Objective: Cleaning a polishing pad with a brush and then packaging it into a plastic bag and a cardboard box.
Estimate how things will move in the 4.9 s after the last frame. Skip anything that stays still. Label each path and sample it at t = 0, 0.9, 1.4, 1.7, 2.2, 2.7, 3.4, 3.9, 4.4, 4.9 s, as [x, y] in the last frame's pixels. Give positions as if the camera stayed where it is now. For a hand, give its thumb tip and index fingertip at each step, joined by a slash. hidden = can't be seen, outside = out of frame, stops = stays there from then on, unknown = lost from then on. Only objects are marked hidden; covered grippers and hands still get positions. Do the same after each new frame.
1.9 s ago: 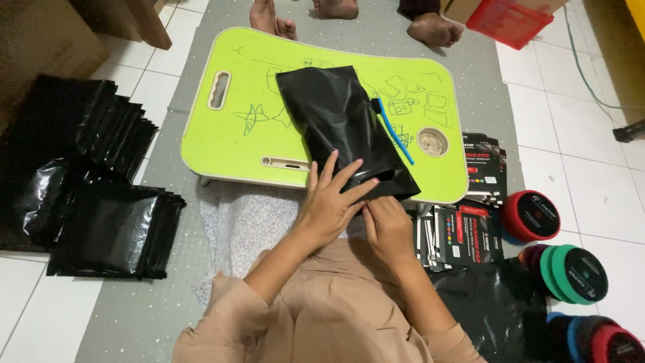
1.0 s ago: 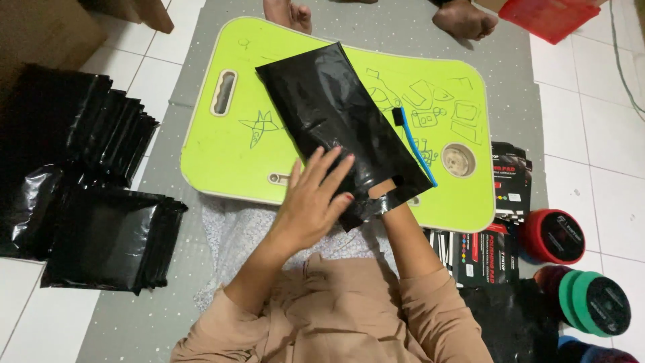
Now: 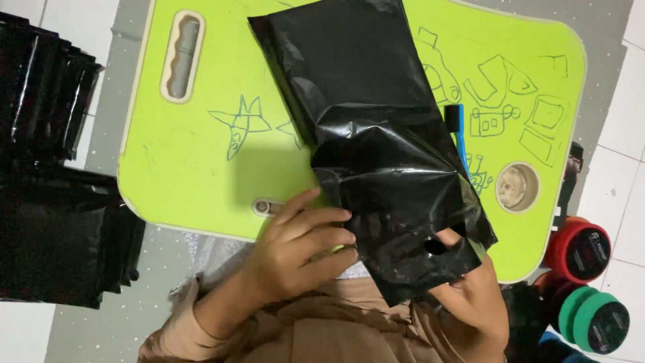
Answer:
left hand: [357, 251]/[347, 255] [372, 251]/[368, 263] [367, 254]/[363, 264] [371, 253]/[368, 256] [364, 258]/[377, 250] [363, 258]/[378, 248] [368, 260]/[376, 252] [370, 259]/[375, 252] [376, 254]/[367, 263] [364, 252]/[347, 269]
right hand: [424, 270]/[431, 233] [429, 309]/[439, 285] [412, 265]/[399, 249] [419, 296]/[395, 249] [403, 269]/[394, 252] [397, 277]/[389, 255] [400, 267]/[401, 249] [395, 260]/[396, 250] [399, 251]/[400, 248] [422, 244]/[410, 241]

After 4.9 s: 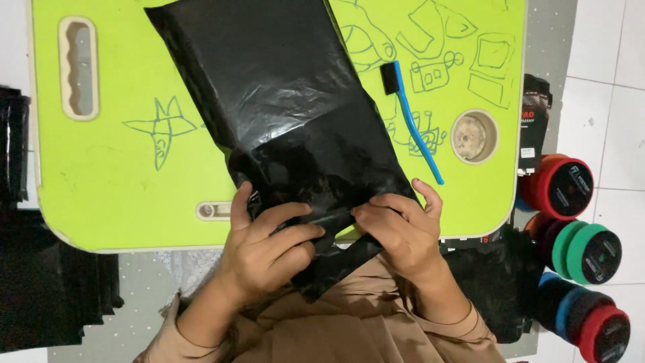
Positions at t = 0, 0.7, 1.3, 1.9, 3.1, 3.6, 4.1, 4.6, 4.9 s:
left hand: [310, 238]/[298, 258] [308, 235]/[293, 258] [309, 237]/[290, 261] [308, 237]/[289, 262] [315, 233]/[302, 251] [306, 235]/[309, 242] [304, 237]/[308, 243] [308, 235]/[311, 238] [312, 234]/[314, 238]
right hand: [372, 217]/[359, 217] [385, 214]/[382, 205] [407, 197]/[393, 198] [423, 195]/[413, 195] [365, 234]/[366, 212] [345, 254]/[345, 235] [327, 272]/[329, 251] [320, 255]/[320, 247] [320, 254]/[321, 252]

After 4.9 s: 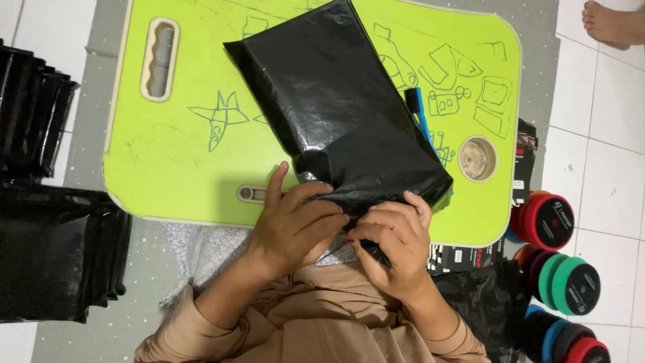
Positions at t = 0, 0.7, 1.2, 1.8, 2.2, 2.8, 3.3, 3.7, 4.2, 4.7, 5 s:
black plastic bag: [338, 129] [337, 128] [338, 127] [341, 145] [335, 150] [336, 163] [336, 154] [338, 147] [344, 209] [350, 214] [351, 216]
left hand: [343, 218]/[345, 221] [339, 216]/[339, 224] [349, 232]/[346, 230] [325, 244]/[328, 260] [290, 258]/[290, 260] [286, 257]/[286, 231] [281, 256]/[311, 182] [273, 192]/[301, 176] [279, 260]/[299, 251] [269, 251]/[285, 255] [272, 238]/[271, 259]
right hand: [349, 235]/[349, 234] [357, 233]/[361, 230] [356, 248]/[355, 226] [378, 242]/[394, 241] [437, 231]/[432, 229] [431, 206]/[449, 196] [426, 154]/[396, 143] [408, 165]/[396, 144] [415, 246]/[396, 235] [424, 245]/[409, 243] [427, 225]/[420, 245]

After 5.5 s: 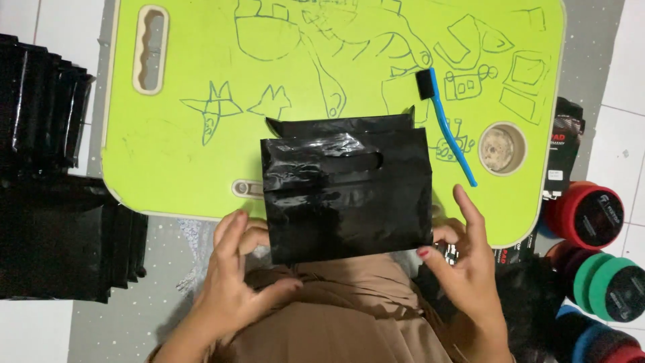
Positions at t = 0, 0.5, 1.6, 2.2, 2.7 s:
black plastic bag: [347, 192] [385, 190] [401, 169] [411, 158] [232, 177]
left hand: [297, 282]/[239, 214] [267, 226]/[264, 225] [336, 200]/[316, 131] [319, 187]/[319, 142] [218, 247]/[205, 219]
right hand: [421, 246]/[461, 188] [490, 218]/[561, 205] [447, 203]/[486, 152] [426, 177]/[441, 161] [254, 202]/[280, 140]

